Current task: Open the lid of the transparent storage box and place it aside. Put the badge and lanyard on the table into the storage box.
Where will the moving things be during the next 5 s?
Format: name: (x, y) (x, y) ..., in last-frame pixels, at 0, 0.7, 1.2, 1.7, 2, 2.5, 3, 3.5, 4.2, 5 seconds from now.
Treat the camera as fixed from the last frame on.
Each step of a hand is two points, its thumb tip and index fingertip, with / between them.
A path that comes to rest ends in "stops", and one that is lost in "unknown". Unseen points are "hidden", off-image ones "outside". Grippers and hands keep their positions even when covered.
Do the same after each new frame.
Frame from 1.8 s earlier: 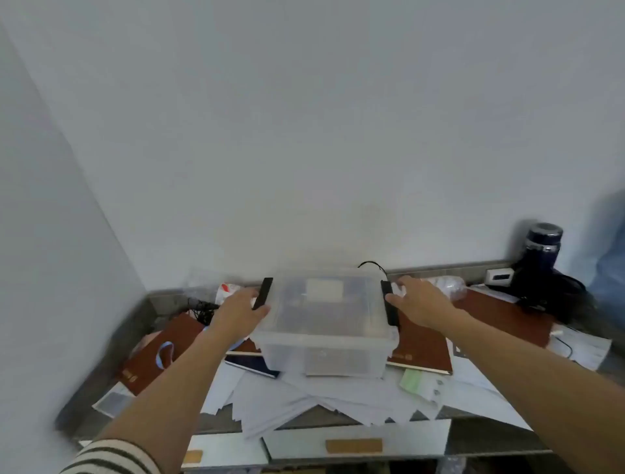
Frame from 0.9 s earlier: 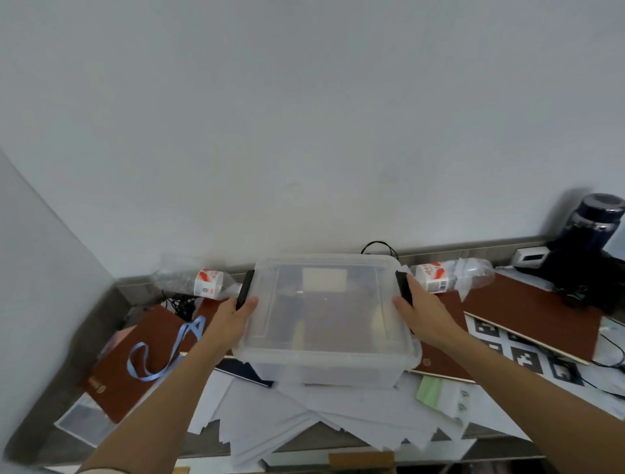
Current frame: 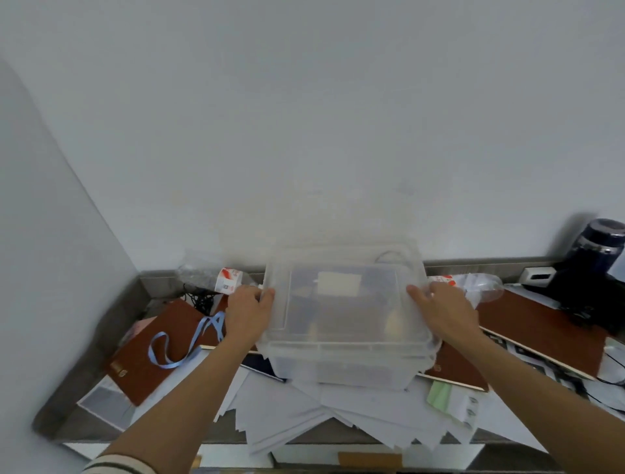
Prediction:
transparent plastic box lid: (346, 296) (187, 297) (151, 305) (146, 297) (158, 321) stops
badge with light blue lanyard: (258, 309) (258, 309) (258, 309) (258, 309) (258, 309) (256, 304) (199, 266) (259, 232) (369, 216) (374, 350)
left hand: (268, 289)/(261, 312) (143, 365)/(146, 367) (133, 364)/(128, 356) (193, 325)/(192, 322) (241, 336)/(238, 330) (241, 315)/(237, 323) (204, 225)/(209, 232) (179, 219)/(186, 229) (265, 167)/(276, 156) (287, 323)/(291, 324)
right hand: (410, 284)/(422, 300) (218, 249)/(222, 238) (173, 244)/(189, 234) (234, 251)/(240, 243) (276, 258)/(287, 259) (281, 257)/(294, 267) (235, 283)/(238, 255) (260, 243)/(265, 247) (382, 217)/(377, 219) (384, 338)/(378, 332)

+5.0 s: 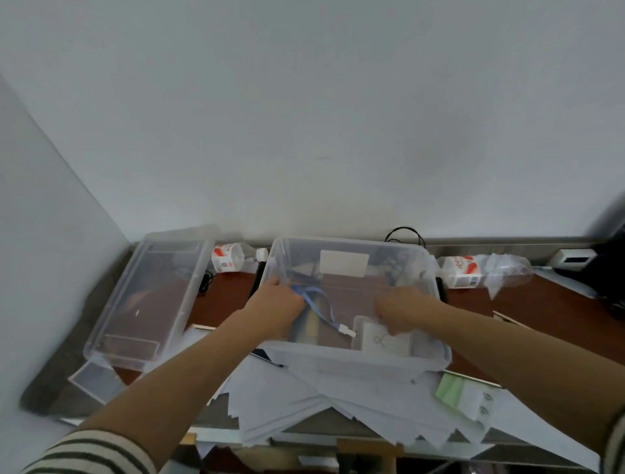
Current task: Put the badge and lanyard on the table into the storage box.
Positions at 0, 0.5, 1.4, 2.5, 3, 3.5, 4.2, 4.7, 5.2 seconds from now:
badge with black lanyard: hidden hidden (590, 281) (590, 243) (583, 256) (578, 228) (439, 246) (383, 341) (375, 344)
left hand: (285, 307)/(290, 307) (320, 262)/(324, 260) (505, 329)/(491, 322) (498, 322)/(487, 304) (526, 255)/(551, 265) (524, 246)/(481, 238) (307, 224)/(316, 214) (297, 316)/(302, 318) (306, 313)/(299, 320)
right hand: (393, 325)/(386, 317) (398, 273)/(387, 269) (608, 306)/(605, 294) (600, 234)/(596, 240) (595, 250)/(581, 248) (599, 222)/(566, 233) (449, 230)/(442, 235) (396, 318)/(389, 318) (388, 330)/(385, 321)

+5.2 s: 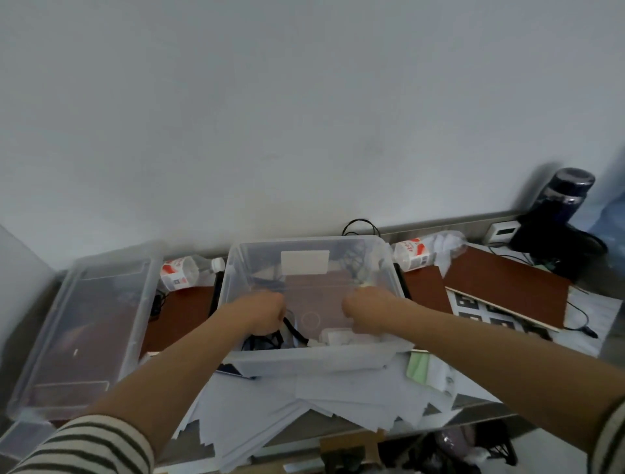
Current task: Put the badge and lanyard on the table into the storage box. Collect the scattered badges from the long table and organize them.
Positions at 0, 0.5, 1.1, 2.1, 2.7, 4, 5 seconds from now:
left hand: (273, 317)/(268, 326) (457, 267)/(458, 263) outside unknown
right hand: (358, 320)/(353, 312) (561, 307)/(550, 292) outside unknown

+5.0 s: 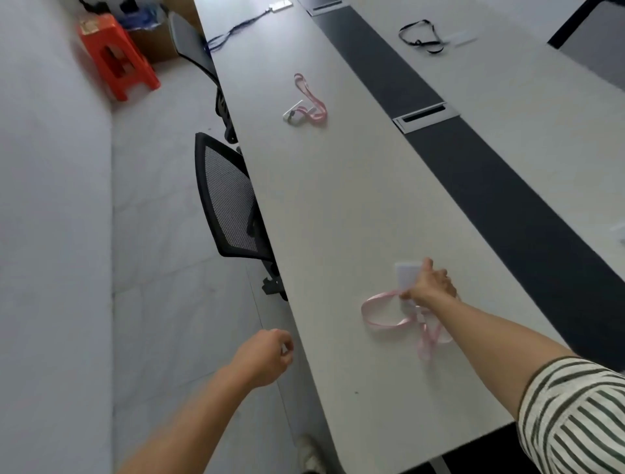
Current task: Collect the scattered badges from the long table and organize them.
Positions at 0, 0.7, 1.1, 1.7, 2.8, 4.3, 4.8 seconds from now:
badge with pink lanyard: (410, 281) (183, 226) (34, 202) (65, 147) (158, 64) (154, 23) outside
badge with pink lanyard: (299, 111) (299, 111) (299, 111) (299, 111) (302, 112) outside (197, 4)
left hand: (291, 348)/(292, 348) (123, 334)/(128, 339) (63, 280)/(82, 266) (4, 137)/(13, 137) (158, 42)/(151, 44) (151, 0)/(160, 7) outside
right hand: (401, 295)/(426, 268) (181, 225)/(182, 184) (45, 187)/(42, 189) (78, 141)/(85, 146) (269, 98)/(275, 100) outside outside

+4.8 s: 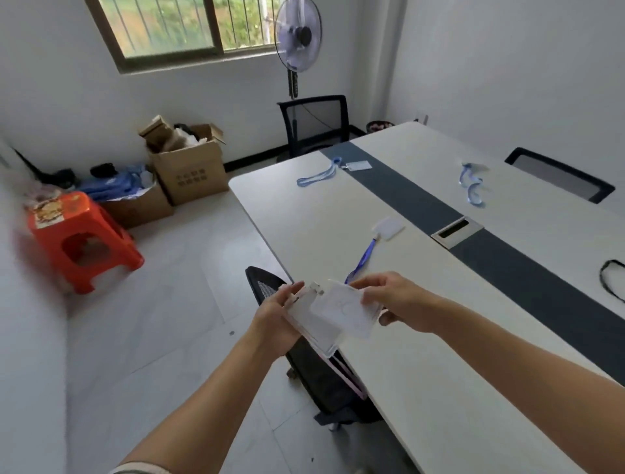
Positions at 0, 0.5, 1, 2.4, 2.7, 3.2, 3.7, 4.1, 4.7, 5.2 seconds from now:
badge with pink lanyard: (311, 327) (280, 304) (215, 269) (211, 189) (220, 181) (250, 174) (240, 163) (208, 137) (205, 118) hidden
badge with pink lanyard: (347, 308) (295, 292) (222, 264) (214, 190) (222, 183) (252, 177) (243, 167) (213, 142) (209, 123) hidden
badge with dark blue lanyard: (389, 228) (389, 228) (389, 228) (326, 206) (335, 216) (332, 220) (291, 150) (235, 94) (207, 94) (228, 89)
left hand: (296, 288)/(308, 287) (268, 268)/(279, 265) (199, 228)/(197, 234) (221, 162)/(215, 163) (230, 159)/(225, 159) (263, 155)/(259, 154) (256, 145)/(251, 145) (219, 120)/(220, 122) (208, 97)/(214, 100) (235, 93)/(238, 93)
right hand: (363, 300)/(346, 294) (304, 289)/(305, 292) (227, 256)/(236, 264) (273, 203)/(271, 200) (303, 207)/(311, 204) (332, 222)/(344, 224) (304, 159)/(307, 155) (248, 96)/(248, 99) (216, 98)/(218, 99) (236, 92)/(239, 102)

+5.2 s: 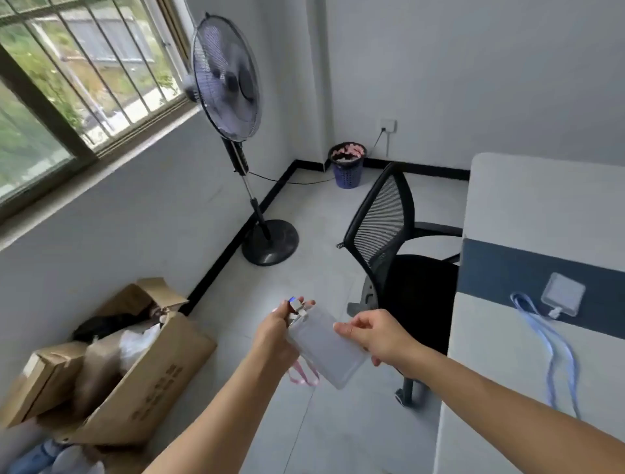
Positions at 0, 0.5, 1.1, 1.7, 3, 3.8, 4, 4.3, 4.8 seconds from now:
badge with pink lanyard: hidden hidden (394, 248) (415, 239) (298, 155) hidden hidden hidden hidden
badge with dark blue lanyard: (327, 345) (331, 254) (404, 228) (435, 221) (298, 133) hidden hidden hidden hidden
badge with light blue lanyard: (563, 294) (563, 294) (563, 294) (550, 284) (319, 106) (359, 98) (376, 95) (406, 75) (473, 69)
left hand: (290, 302)/(305, 303) (324, 222)/(325, 230) (405, 199)/(406, 205) (428, 203)/(433, 208) (302, 118)/(310, 121) (356, 77)/(362, 79) (377, 72)/(380, 73) (413, 53)/(418, 54) (488, 46)/(487, 49)
right hand: (332, 326)/(346, 340) (347, 257)/(346, 271) (507, 273)/(506, 279) (539, 283)/(571, 288) (322, 102)/(329, 90) (366, 92)/(367, 94) (382, 88)/(386, 91) (409, 69)/(406, 77) (476, 65)/(470, 74)

